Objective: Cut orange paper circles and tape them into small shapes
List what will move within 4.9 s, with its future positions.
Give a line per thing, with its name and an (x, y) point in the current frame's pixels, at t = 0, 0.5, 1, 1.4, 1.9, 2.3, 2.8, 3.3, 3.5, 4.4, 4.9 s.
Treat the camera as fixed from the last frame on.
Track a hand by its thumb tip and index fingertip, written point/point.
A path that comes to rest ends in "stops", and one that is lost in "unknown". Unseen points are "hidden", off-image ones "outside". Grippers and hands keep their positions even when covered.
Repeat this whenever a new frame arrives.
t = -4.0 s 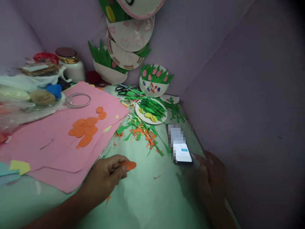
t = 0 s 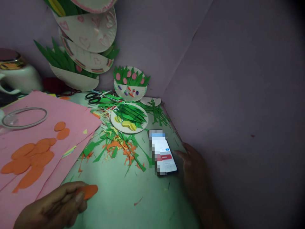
orange paper oval cutout: hidden hidden (92, 198) (93, 203) (94, 209) (95, 208) (94, 218) (97, 209) (109, 194) (104, 204) (104, 208)
right hand: (187, 160)/(174, 151) (179, 156)/(170, 149) (92, 222)/(104, 183) (93, 205)/(94, 212) (99, 205)/(96, 218) (96, 213)/(96, 218) (99, 211)/(97, 222) (105, 202)/(104, 215) (111, 198)/(119, 210) (117, 208)/(102, 202) (122, 200)/(111, 200)

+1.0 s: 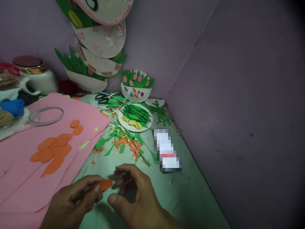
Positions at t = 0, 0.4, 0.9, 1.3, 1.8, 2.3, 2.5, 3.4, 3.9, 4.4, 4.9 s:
orange paper oval cutout: (105, 185) (107, 189) (108, 193) (109, 193) (108, 201) (110, 194) (119, 183) (115, 191) (116, 195) (116, 191) (114, 193)
left hand: (104, 187)/(104, 184) (106, 189)/(105, 198) (105, 193)/(99, 207) (108, 198)/(106, 204) (107, 201)/(102, 210) (108, 195)/(102, 206) (94, 189)/(95, 192) unknown
right hand: (108, 202)/(115, 173) (108, 190)/(108, 196) (112, 191)/(110, 202) (110, 197)/(110, 202) (112, 196)/(111, 205) (116, 189)/(116, 201) (121, 187)/(127, 198) (126, 195)/(114, 189) (131, 189)/(122, 188) (124, 188)/(117, 188) (124, 188)/(118, 188)

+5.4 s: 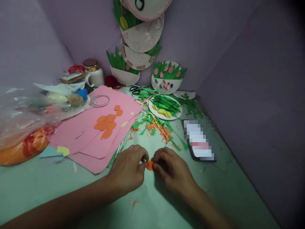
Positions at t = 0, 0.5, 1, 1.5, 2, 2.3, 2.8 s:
orange paper oval cutout: (150, 165) (153, 157) (154, 162) (153, 161) (156, 163) stops
left hand: (142, 163)/(147, 163) (149, 156)/(148, 156) (148, 165)/(154, 162) (146, 165)/(153, 168) (148, 164)/(154, 166) (148, 163)/(152, 170) (148, 164)/(152, 171)
right hand: (157, 165)/(154, 165) (156, 165)/(155, 157) (159, 161)/(154, 160) (158, 167)/(154, 164) (162, 168)/(156, 167) stops

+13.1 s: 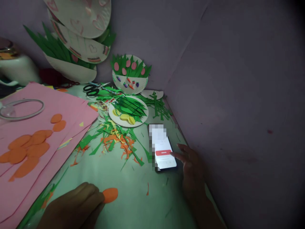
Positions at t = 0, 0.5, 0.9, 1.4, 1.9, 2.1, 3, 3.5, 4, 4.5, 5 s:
orange paper oval cutout: hidden (111, 193) (107, 184) (112, 185) stops
right hand: (185, 162)/(172, 154) (161, 174)/(157, 167) (116, 196)/(103, 193) (118, 188)/(112, 187) (115, 186)/(113, 185) (116, 187)/(112, 183) (118, 183)/(114, 183) (119, 186)/(115, 184) (117, 185)/(117, 187) (118, 181)/(118, 187) (119, 180)/(122, 184)

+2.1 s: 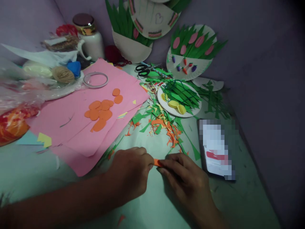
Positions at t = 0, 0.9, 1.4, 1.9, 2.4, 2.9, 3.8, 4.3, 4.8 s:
orange paper oval cutout: (157, 163) (157, 162) (157, 162) (157, 162) (157, 162) (156, 162) (151, 171) (158, 165) (155, 172)
left hand: (147, 164)/(150, 170) (148, 161)/(145, 170) (148, 163)/(143, 174) (150, 161)/(146, 170) (151, 160)/(146, 166) (148, 160)/(148, 159) (150, 172)/(153, 168) (148, 168)/(154, 166) (152, 175)/(154, 179)
right hand: (164, 168)/(159, 163) (167, 166)/(161, 164) (165, 168)/(161, 165) (164, 167)/(163, 168) (165, 163)/(164, 168) (165, 163)/(167, 167) (161, 176)/(160, 178) (159, 176)/(161, 172) (156, 180)/(156, 172)

